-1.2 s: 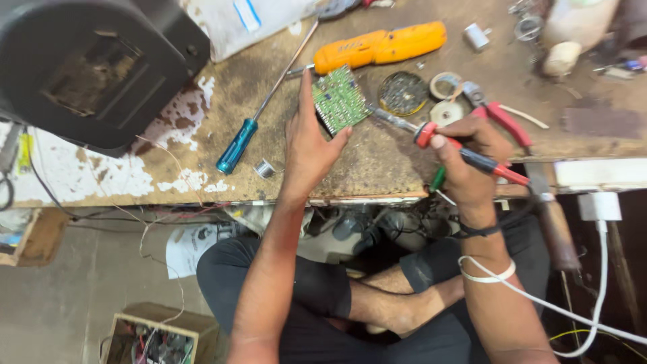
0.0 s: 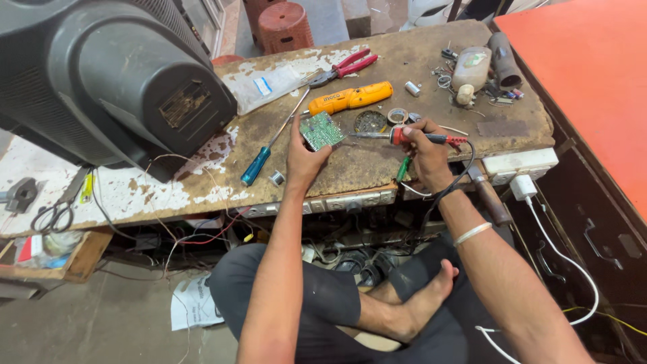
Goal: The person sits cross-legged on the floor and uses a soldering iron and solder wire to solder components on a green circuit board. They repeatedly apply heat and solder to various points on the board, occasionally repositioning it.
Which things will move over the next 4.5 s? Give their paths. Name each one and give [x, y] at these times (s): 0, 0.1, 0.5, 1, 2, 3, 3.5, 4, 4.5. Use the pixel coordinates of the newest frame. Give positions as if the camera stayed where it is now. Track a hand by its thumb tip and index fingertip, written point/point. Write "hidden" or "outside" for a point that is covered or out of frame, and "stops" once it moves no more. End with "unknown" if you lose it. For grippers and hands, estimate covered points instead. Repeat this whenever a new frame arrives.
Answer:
red and black soldering iron: [400, 135] [400, 136] [407, 141] [423, 159] [411, 157] [416, 165] [410, 169] [411, 179] [415, 188]
green circuit board: [321, 131] [326, 133] [335, 141] stops
left hand: [338, 135]/[296, 92] [338, 143]/[300, 100] [342, 158]/[311, 114] [348, 164]/[316, 120] [345, 164]/[313, 119] [347, 167]/[318, 123] stops
right hand: [400, 117]/[402, 121] [401, 118]/[403, 122] [412, 132]/[414, 136] [435, 156]/[434, 157] [418, 156]/[422, 158] [419, 166]/[434, 170] [411, 172]/[424, 172] [413, 188]/[419, 180] [418, 193]/[425, 190]

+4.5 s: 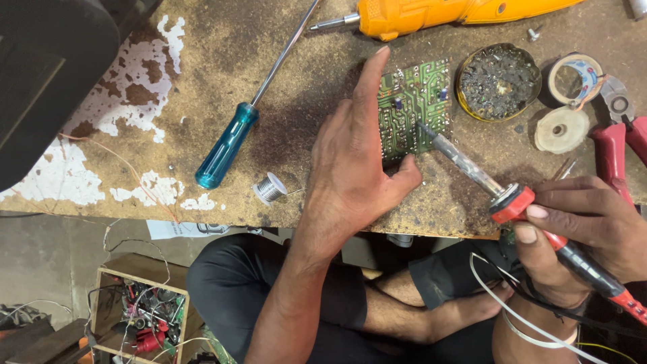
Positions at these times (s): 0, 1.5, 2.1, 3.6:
right hand: [519, 222]/[530, 214] [516, 221]/[525, 203] [522, 211]/[537, 200] [521, 216]/[530, 202]

